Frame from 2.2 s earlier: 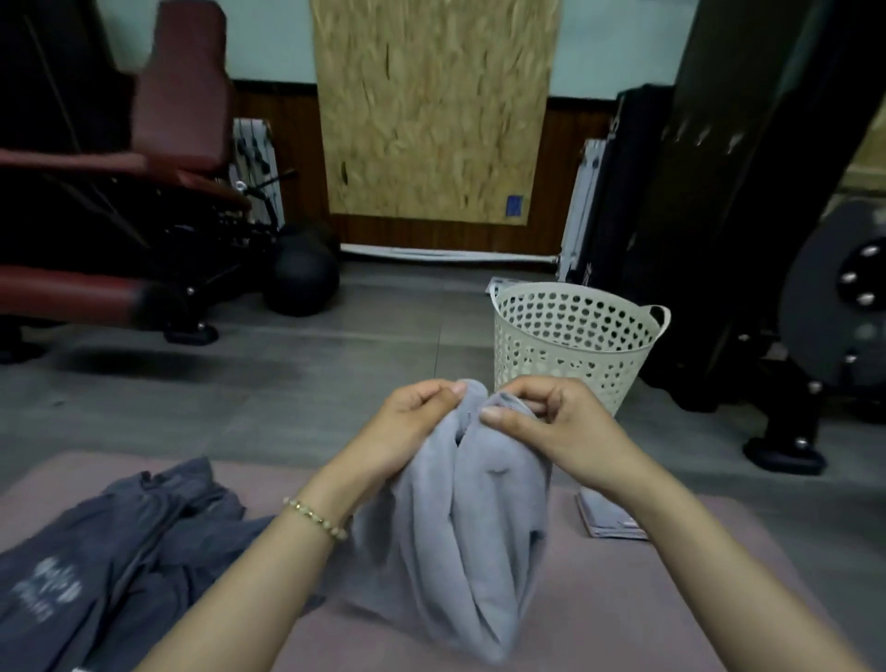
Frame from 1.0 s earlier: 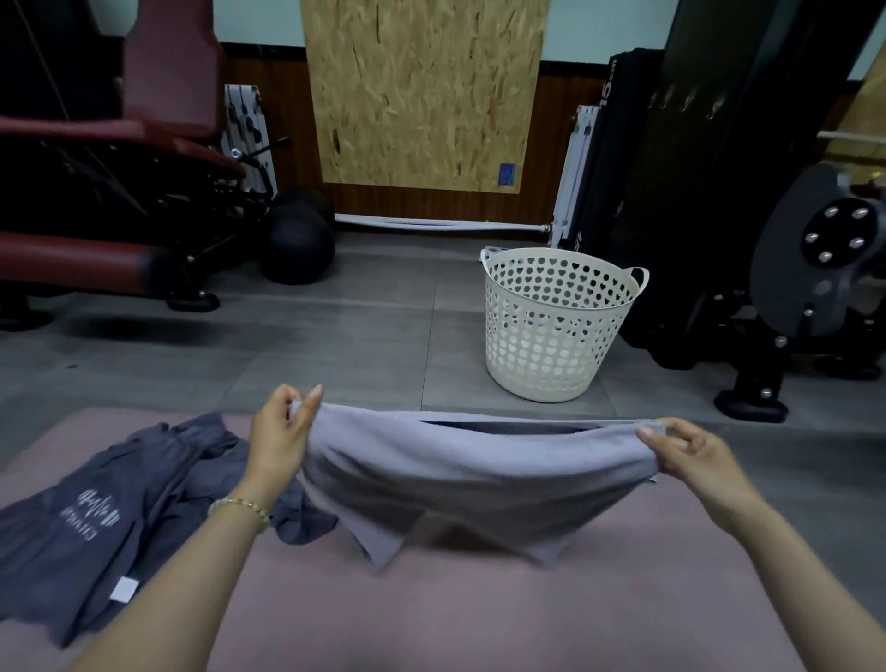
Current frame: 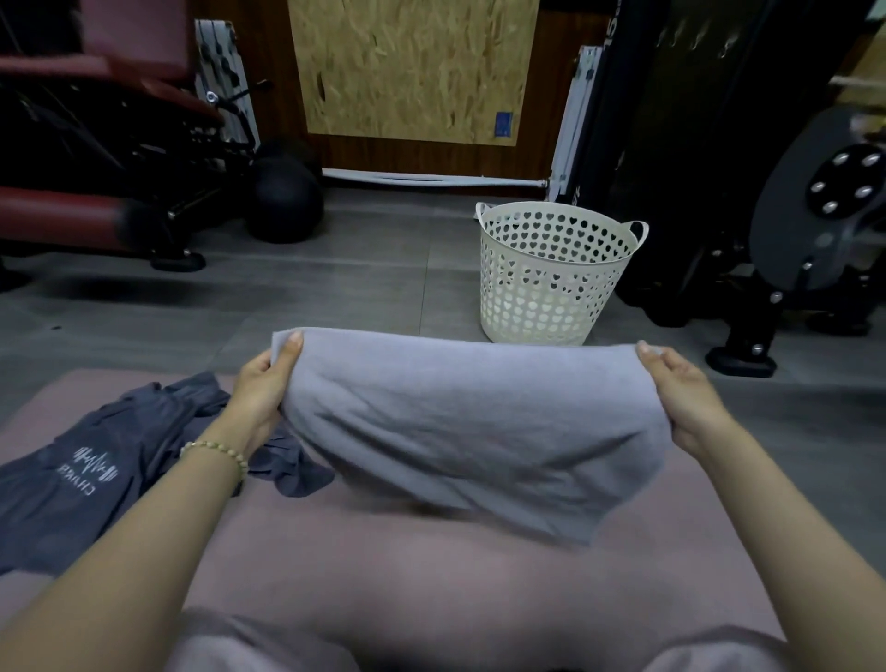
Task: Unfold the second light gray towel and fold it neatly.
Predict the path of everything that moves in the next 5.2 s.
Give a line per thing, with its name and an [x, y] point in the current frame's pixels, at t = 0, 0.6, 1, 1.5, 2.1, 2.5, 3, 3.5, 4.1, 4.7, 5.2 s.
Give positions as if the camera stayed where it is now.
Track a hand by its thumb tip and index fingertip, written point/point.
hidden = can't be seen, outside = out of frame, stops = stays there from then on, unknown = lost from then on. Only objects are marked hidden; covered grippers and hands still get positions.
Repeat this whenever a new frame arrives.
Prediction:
light gray towel: [473, 423] [455, 372] [469, 395] [447, 504] [445, 517] [446, 516] [447, 503] [450, 486] stops
left hand: [300, 332]/[312, 348] [335, 256]/[341, 282] [358, 349]/[360, 373] [355, 489]/[353, 495] [379, 428]/[378, 434] [372, 426]/[374, 431] [399, 512]/[392, 503] [376, 451]/[377, 457] [363, 466]/[359, 466] [383, 488]/[367, 472] [394, 483]/[378, 459]
right hand: [634, 341]/[628, 358] [605, 286]/[592, 293] [587, 378]/[575, 384] [552, 510]/[548, 505] [517, 453]/[517, 462] [535, 445]/[534, 452] [499, 521]/[509, 514] [526, 467]/[524, 466] [529, 472]/[534, 484] [501, 495]/[517, 481] [476, 491]/[482, 468]

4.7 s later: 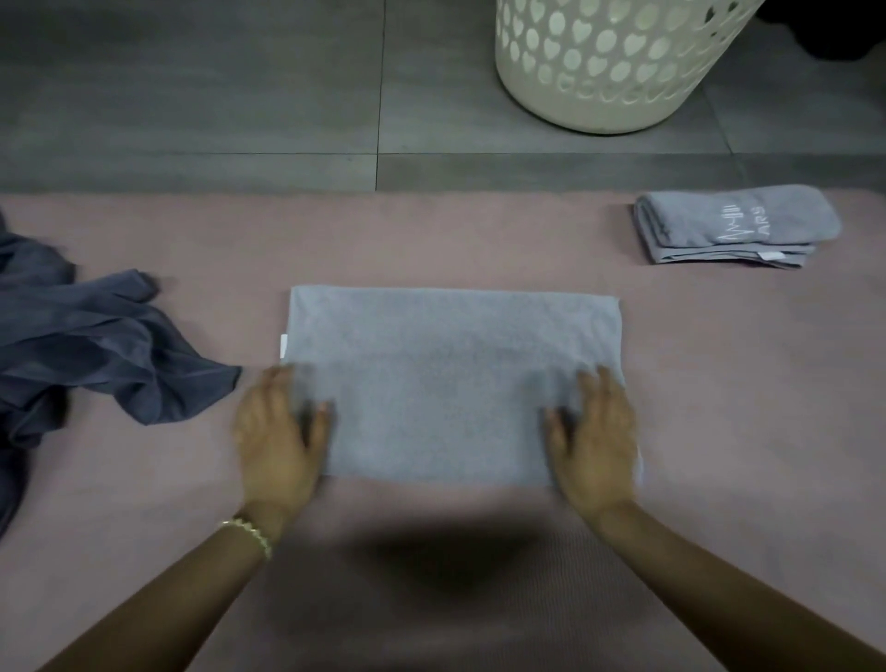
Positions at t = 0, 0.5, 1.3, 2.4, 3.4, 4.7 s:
light gray towel: [454, 385] [449, 384] [458, 381] [539, 397] [436, 294] [473, 404]
left hand: [325, 404]/[294, 373] [350, 385]/[317, 343] [372, 335]/[371, 324] [566, 324]/[536, 284] [391, 261]/[404, 272] [455, 490]/[455, 454]
right hand: [551, 406]/[581, 375] [503, 399]/[511, 351] [562, 391]/[578, 343] [612, 375]/[613, 397] [527, 334]/[494, 332] [515, 507]/[505, 428]

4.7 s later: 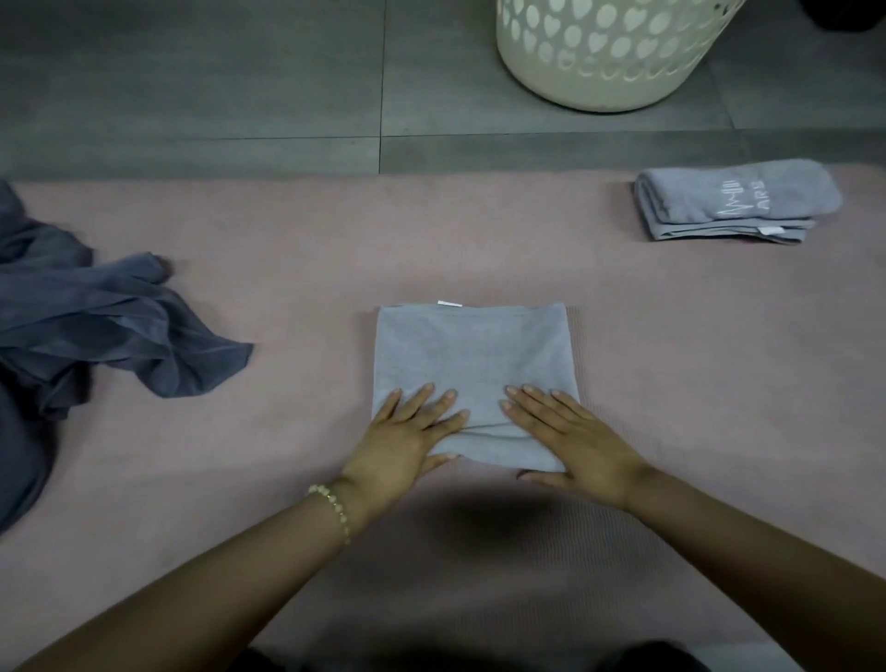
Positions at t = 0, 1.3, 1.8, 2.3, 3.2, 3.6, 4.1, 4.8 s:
light gray towel: [475, 377] [471, 399] [469, 403] [461, 401] [458, 398] [540, 346] [700, 318] [743, 275]
left hand: [457, 457]/[458, 425] [407, 345]/[424, 361] [399, 346]/[392, 354] [391, 342]/[363, 359] [453, 365]/[452, 350] [564, 282]/[536, 266] [595, 304]/[579, 267] [596, 298]/[579, 262]
right hand: [515, 473]/[505, 400] [526, 376]/[516, 374] [538, 370]/[557, 373] [520, 356]/[533, 336] [446, 337]/[468, 341] [575, 303]/[539, 314] [737, 304]/[718, 298] [745, 269]/[746, 269]

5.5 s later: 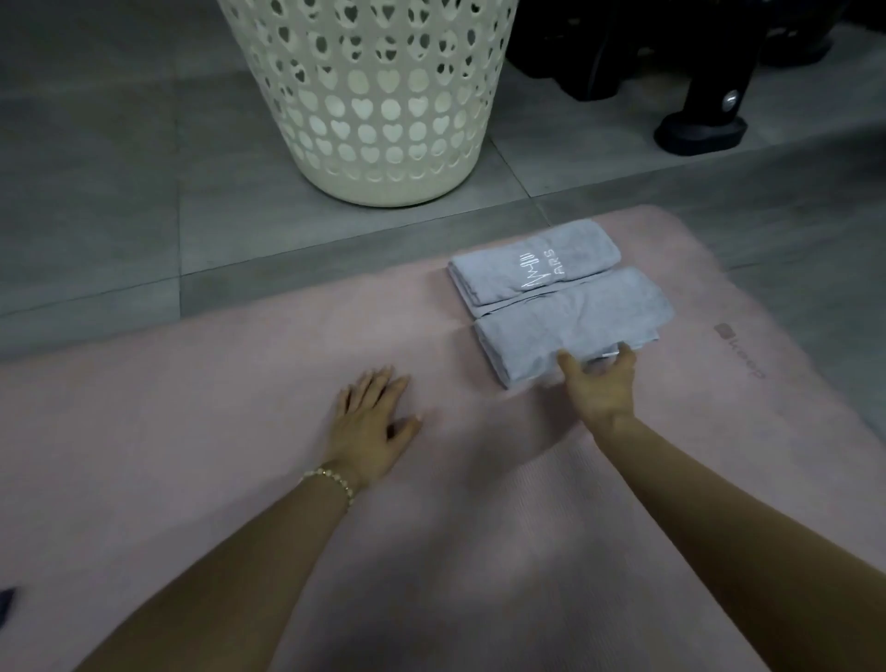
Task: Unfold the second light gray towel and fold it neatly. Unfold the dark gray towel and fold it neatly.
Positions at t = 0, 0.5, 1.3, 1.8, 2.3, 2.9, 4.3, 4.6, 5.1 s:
light gray towel: [572, 324] [606, 307] stops
dark gray towel: outside outside outside outside hidden hidden [501, 525] [467, 477] [485, 533]
left hand: [422, 417]/[405, 372] outside outside unknown
right hand: [558, 353]/[616, 345] [212, 546]/[238, 454] outside unknown

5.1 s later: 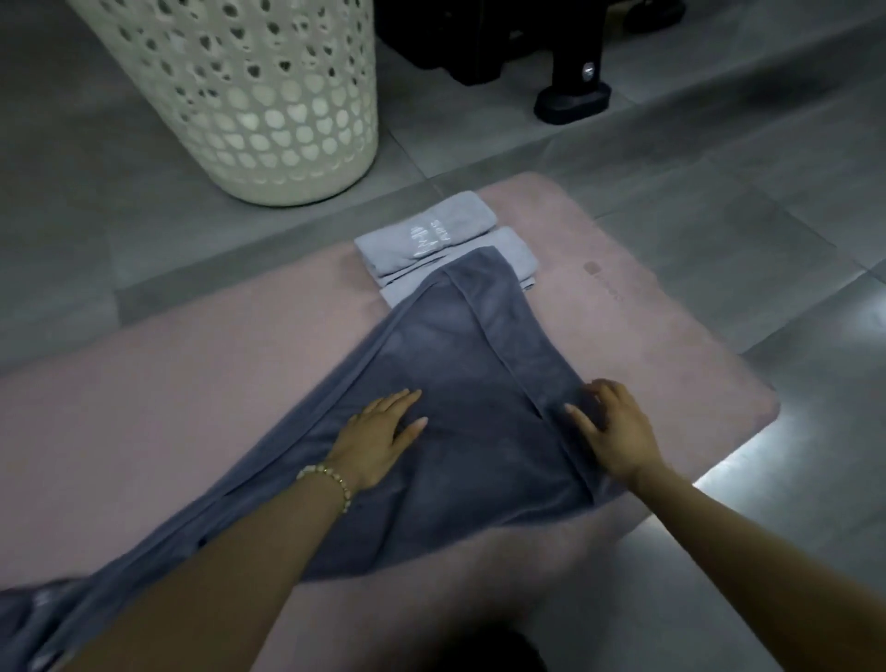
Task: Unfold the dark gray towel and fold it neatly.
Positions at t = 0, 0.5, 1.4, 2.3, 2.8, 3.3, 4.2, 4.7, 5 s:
dark gray towel: [415, 464] [345, 449] [106, 639] [133, 610] [155, 546] [203, 531] [170, 554] [349, 490] [399, 467]
left hand: [422, 417]/[419, 384] [65, 646]/[66, 599] outside outside outside outside outside [316, 425]/[321, 422] [399, 414]/[400, 446]
right hand: [565, 411]/[583, 401] [171, 534]/[187, 501] outside/[2, 622] outside/[34, 601] outside outside/[74, 634] [118, 573]/[119, 568] [440, 421]/[439, 418] [548, 423]/[563, 408]

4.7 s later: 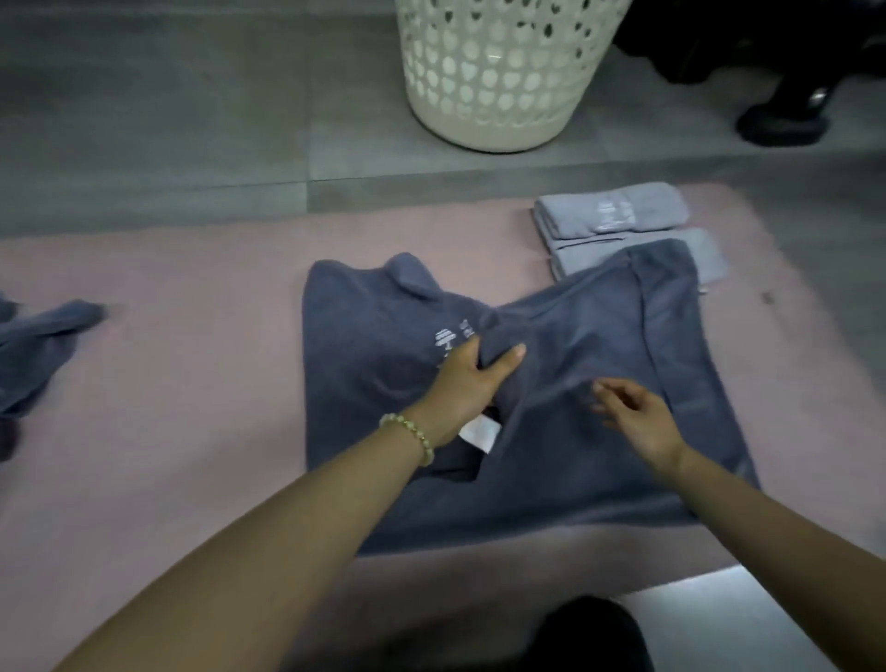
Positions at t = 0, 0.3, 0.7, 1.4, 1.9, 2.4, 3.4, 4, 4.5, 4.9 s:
dark gray towel: [533, 416] [567, 415] [568, 410] [438, 420] [384, 412] [388, 418] [338, 406] [378, 401] [367, 398] [353, 380]
left hand: [520, 347]/[522, 346] [578, 367]/[576, 396] [573, 357]/[578, 393] [306, 282]/[341, 295] [270, 290]/[325, 298] [285, 292]/[309, 342] [106, 333]/[137, 363] [363, 306]/[364, 290] [327, 287]/[351, 293] [305, 247]/[316, 256]
right hand: [598, 390]/[595, 387] [703, 430]/[719, 422] [742, 485]/[760, 497] [418, 386]/[417, 381] [295, 310]/[301, 309] [306, 297]/[302, 298] [451, 325]/[456, 338] [389, 282]/[389, 294] [369, 279]/[364, 289] [346, 259]/[341, 263]

